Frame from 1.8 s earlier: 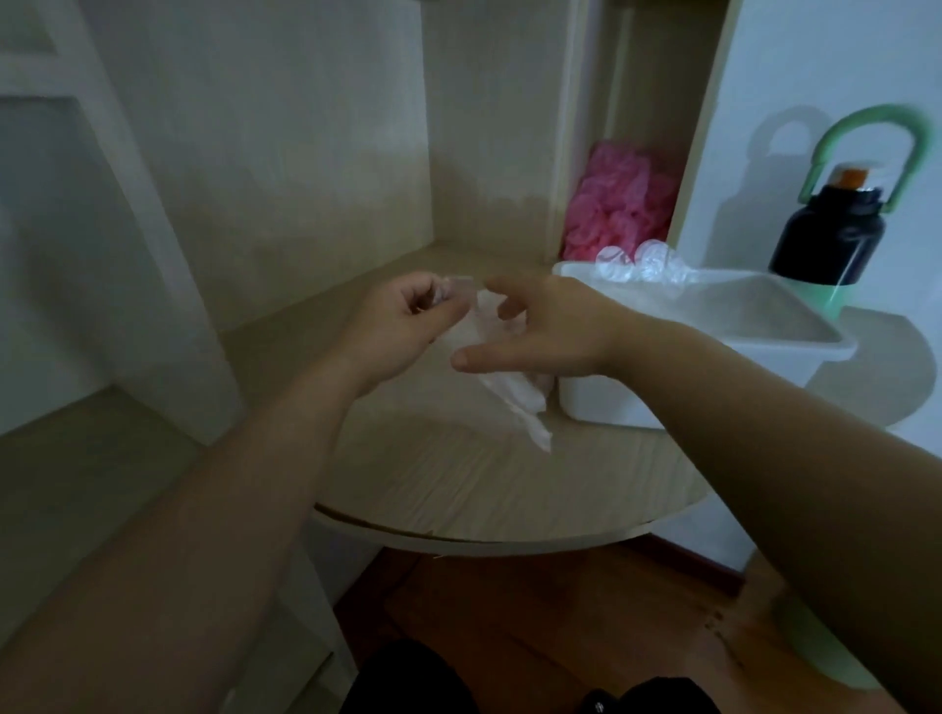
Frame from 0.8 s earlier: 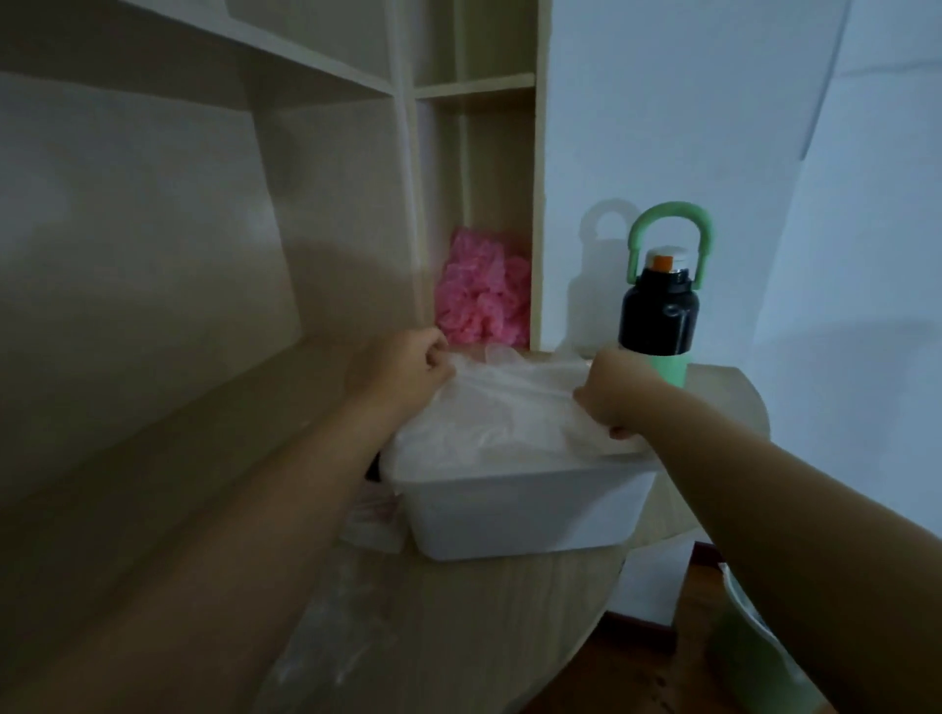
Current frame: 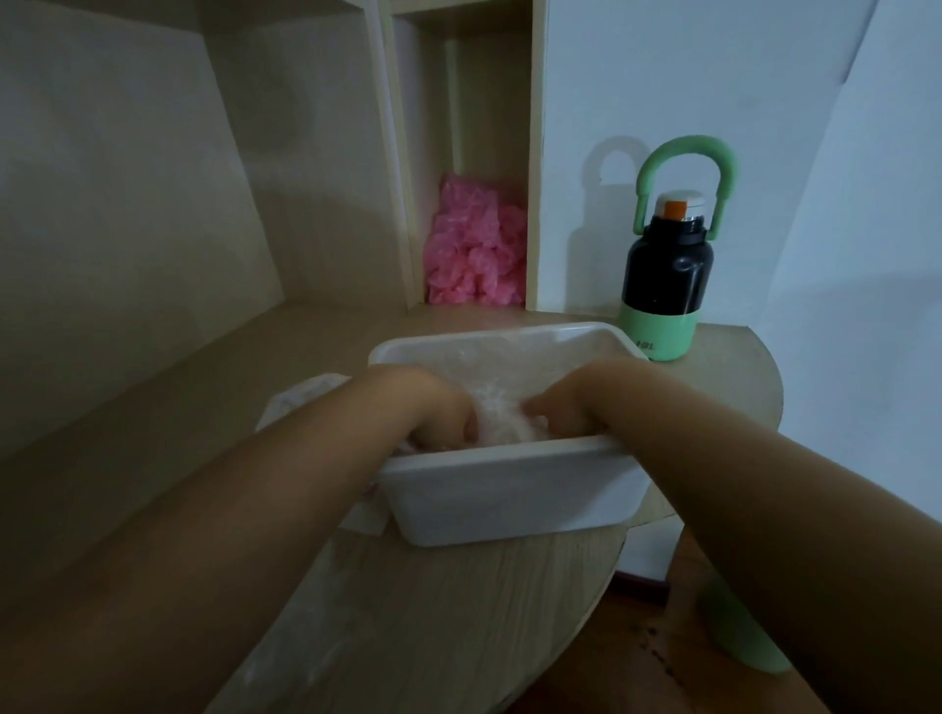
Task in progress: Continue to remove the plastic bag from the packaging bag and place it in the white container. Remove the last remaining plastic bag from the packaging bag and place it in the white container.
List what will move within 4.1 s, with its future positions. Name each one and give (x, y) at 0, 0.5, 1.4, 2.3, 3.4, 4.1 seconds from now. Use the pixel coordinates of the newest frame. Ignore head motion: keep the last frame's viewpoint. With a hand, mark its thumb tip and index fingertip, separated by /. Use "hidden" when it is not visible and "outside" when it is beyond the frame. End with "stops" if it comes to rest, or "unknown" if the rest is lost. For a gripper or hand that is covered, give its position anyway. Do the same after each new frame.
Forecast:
clear plastic bag: (500, 418) (442, 396) (469, 378) (469, 378) hidden hidden
clear plastic bag: (294, 633) (294, 633) (225, 642) (178, 601) (463, 368) (504, 389)
left hand: (463, 450)/(472, 447) (412, 372)/(417, 371) (210, 636)/(170, 543) (179, 617)/(206, 540) (371, 330)/(329, 298) (467, 434)/(490, 398)
right hand: (543, 445)/(527, 413) (470, 364)/(482, 348) (266, 617)/(298, 512) (186, 517)/(191, 540) (558, 311)/(565, 325) (527, 439)/(523, 376)

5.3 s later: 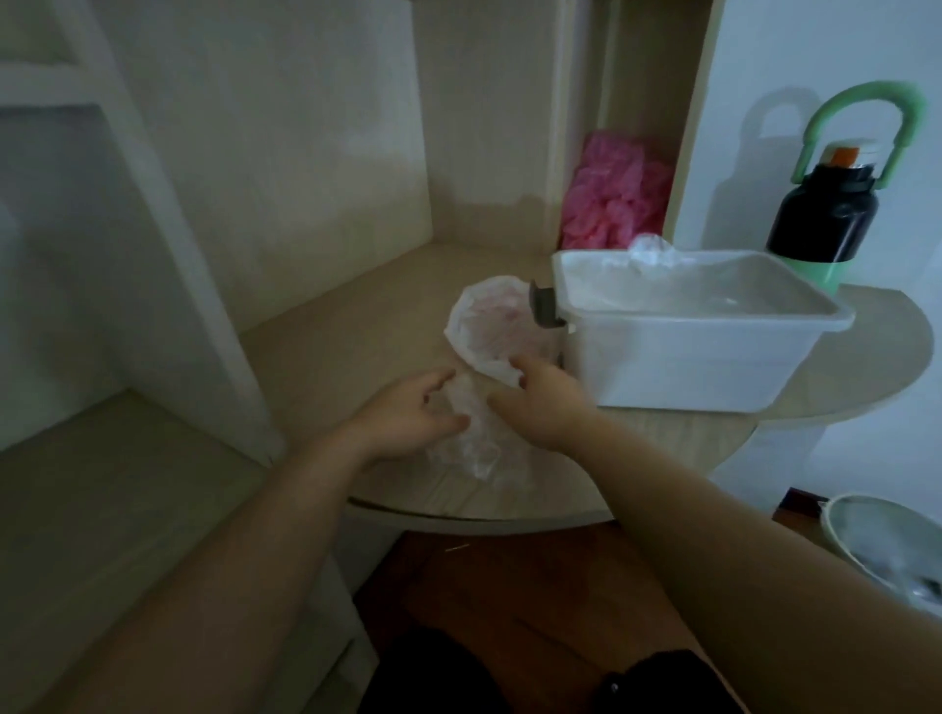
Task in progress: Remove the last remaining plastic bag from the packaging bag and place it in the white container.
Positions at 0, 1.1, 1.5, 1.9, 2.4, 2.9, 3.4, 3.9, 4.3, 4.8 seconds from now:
clear plastic bag: (480, 434) (516, 324) (529, 320) (627, 268) (675, 300) (649, 337) (639, 298) (696, 230) stops
white plastic container: (689, 327) (689, 327) (689, 327) (689, 327) (689, 327) (689, 327) (689, 327) (690, 326) (724, 285) (728, 271)
white packaging bag with red print: (497, 327) (497, 327) (497, 327) (497, 327) (497, 327) (497, 327) (497, 327) (497, 327) (497, 327) (522, 329)
left hand: (473, 415)/(456, 364) (489, 270)/(493, 267) (546, 257)/(536, 244) (564, 181)/(540, 148) (667, 297)/(658, 281) (631, 335)/(629, 341) (645, 248)/(647, 259) (617, 330)/(619, 336) (628, 288)/(644, 248) (496, 303)/(458, 251)
right hand: (485, 390)/(502, 362) (550, 253)/(551, 270) (562, 232)/(569, 246) (709, 230)/(717, 231) (735, 221)/(744, 209) (694, 345)/(678, 331) (701, 260)/(692, 272) (686, 325)/(667, 328) (743, 282)/(723, 268) (594, 296)/(591, 288)

